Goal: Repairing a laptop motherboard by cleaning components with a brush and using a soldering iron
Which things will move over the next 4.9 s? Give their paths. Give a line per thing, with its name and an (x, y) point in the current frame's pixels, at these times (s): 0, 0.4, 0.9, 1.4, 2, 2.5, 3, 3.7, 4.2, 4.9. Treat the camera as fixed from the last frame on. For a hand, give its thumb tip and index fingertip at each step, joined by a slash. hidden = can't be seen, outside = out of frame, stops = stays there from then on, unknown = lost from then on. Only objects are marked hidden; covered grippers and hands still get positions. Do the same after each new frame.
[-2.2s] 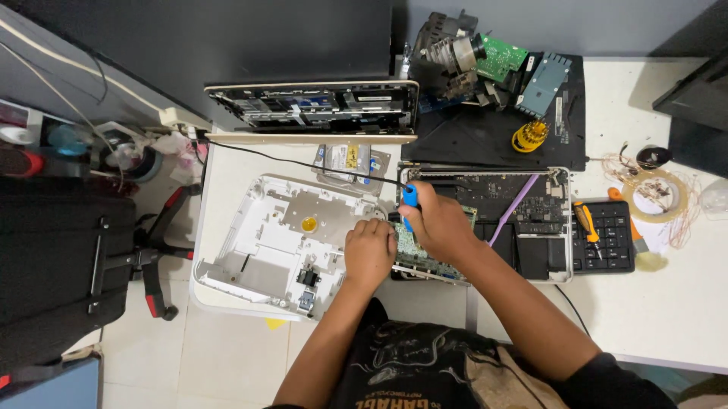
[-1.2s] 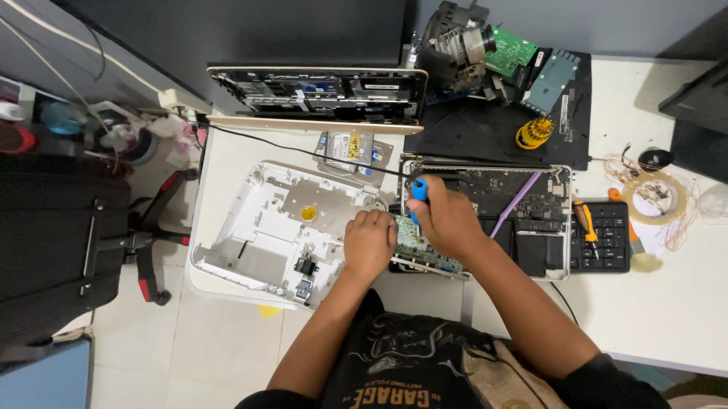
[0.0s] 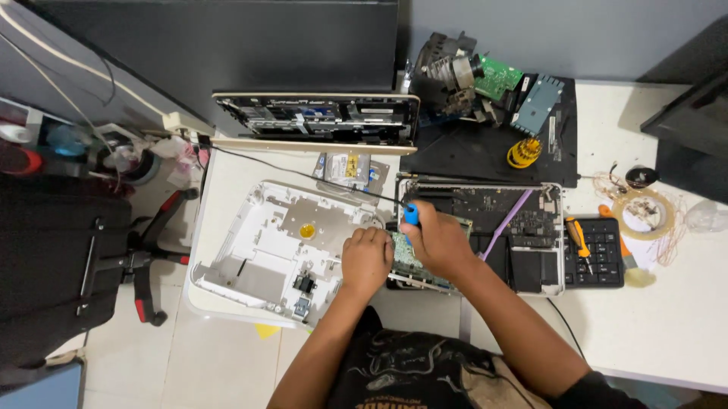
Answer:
right hand: (404, 227)/(412, 209) (405, 225)/(410, 209) (406, 223)/(412, 207) (407, 220)/(414, 203) (407, 212)/(414, 195) (410, 209)/(414, 196) (411, 211)/(415, 199) (407, 210)/(412, 194) stops

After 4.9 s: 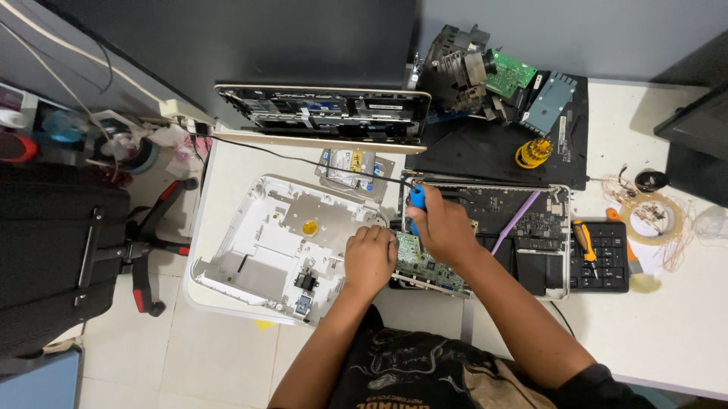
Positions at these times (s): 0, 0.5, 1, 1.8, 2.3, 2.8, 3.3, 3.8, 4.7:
blue soldering iron: (416, 222) (417, 225) (416, 224) (417, 223) (416, 224) (418, 225) (419, 215) (396, 228) (402, 209)
left hand: (391, 245)/(390, 243) (391, 245)/(391, 243) (392, 245)/(391, 243) (391, 245)/(391, 242) (392, 246)/(391, 243) (392, 245)/(391, 242) (394, 247)/(395, 247) (372, 230)/(373, 232) (383, 248)/(384, 248)
right hand: (411, 211)/(418, 191) (412, 216)/(421, 196) (413, 212)/(420, 194) (414, 210)/(421, 193) (413, 212)/(421, 195) (414, 211)/(422, 193) (406, 194)/(409, 176) (368, 206)/(377, 206) (517, 225)/(513, 218)

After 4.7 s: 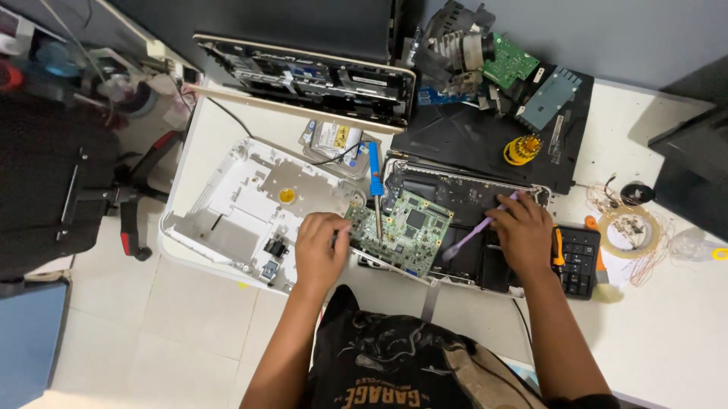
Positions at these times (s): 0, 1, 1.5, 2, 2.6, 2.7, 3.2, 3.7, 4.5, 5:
purple toothbrush: (480, 226) (469, 266) (465, 244) (440, 226) (436, 234) (440, 229) (476, 231) (429, 213) (477, 236) (470, 227)
left hand: (347, 225)/(348, 226) (352, 242)/(353, 241) (354, 242)/(355, 241) stops
right hand: (492, 221)/(489, 213) (494, 279)/(482, 269) (485, 261)/(478, 251) (457, 245)/(449, 231) (454, 260)/(443, 240) (461, 257)/(449, 236) (494, 254)/(484, 234) (452, 237)/(437, 217) (492, 263)/(485, 242) (487, 254)/(477, 237)

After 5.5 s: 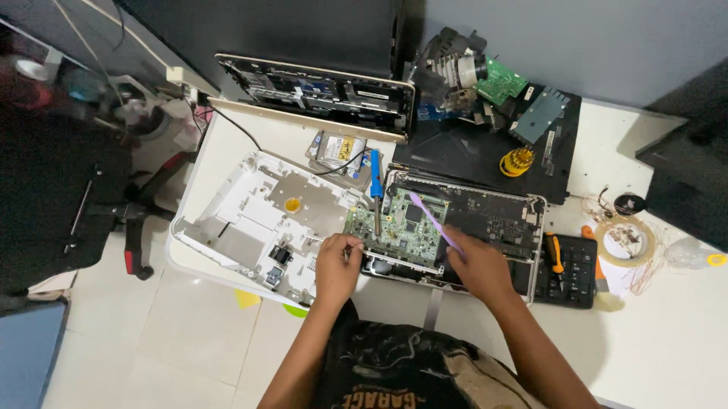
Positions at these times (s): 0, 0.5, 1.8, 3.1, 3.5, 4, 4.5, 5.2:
blue soldering iron: (377, 192) (377, 192) (377, 192) (373, 194) (373, 195) (361, 190) (354, 209) (348, 212)
purple toothbrush: (439, 226) (451, 241) (445, 211) stops
white solder wire spool: hidden hidden (386, 264) (496, 241) (486, 238) stops
left hand: (360, 246)/(359, 245) (323, 234)/(324, 231) (377, 240)/(383, 240) (358, 187)/(376, 183) (379, 181)/(365, 173) (360, 178)/(355, 174) (347, 200)/(343, 198) (338, 203)/(335, 203)
right hand: (450, 251)/(444, 231) (449, 273)/(456, 260) (364, 285)/(394, 240) (478, 245)/(485, 227) (475, 247)/(488, 230) (471, 246)/(476, 228) (470, 246)/(475, 229) (475, 242)/(469, 232)

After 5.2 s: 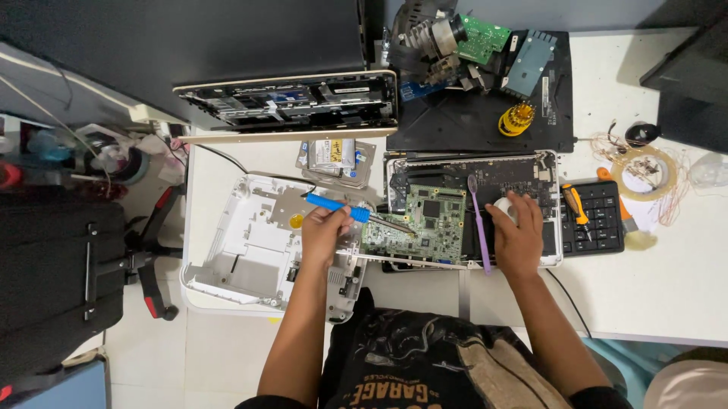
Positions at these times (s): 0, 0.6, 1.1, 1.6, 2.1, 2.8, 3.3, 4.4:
white solder wire spool: (504, 210) (458, 223) (456, 227) stops
right hand: (498, 215)/(489, 206) (454, 231)/(451, 213) (453, 234)/(445, 224) (454, 235)/(447, 223) (455, 233)/(445, 224) (449, 236)/(443, 227) (449, 236)/(442, 226) (445, 239)/(436, 232)

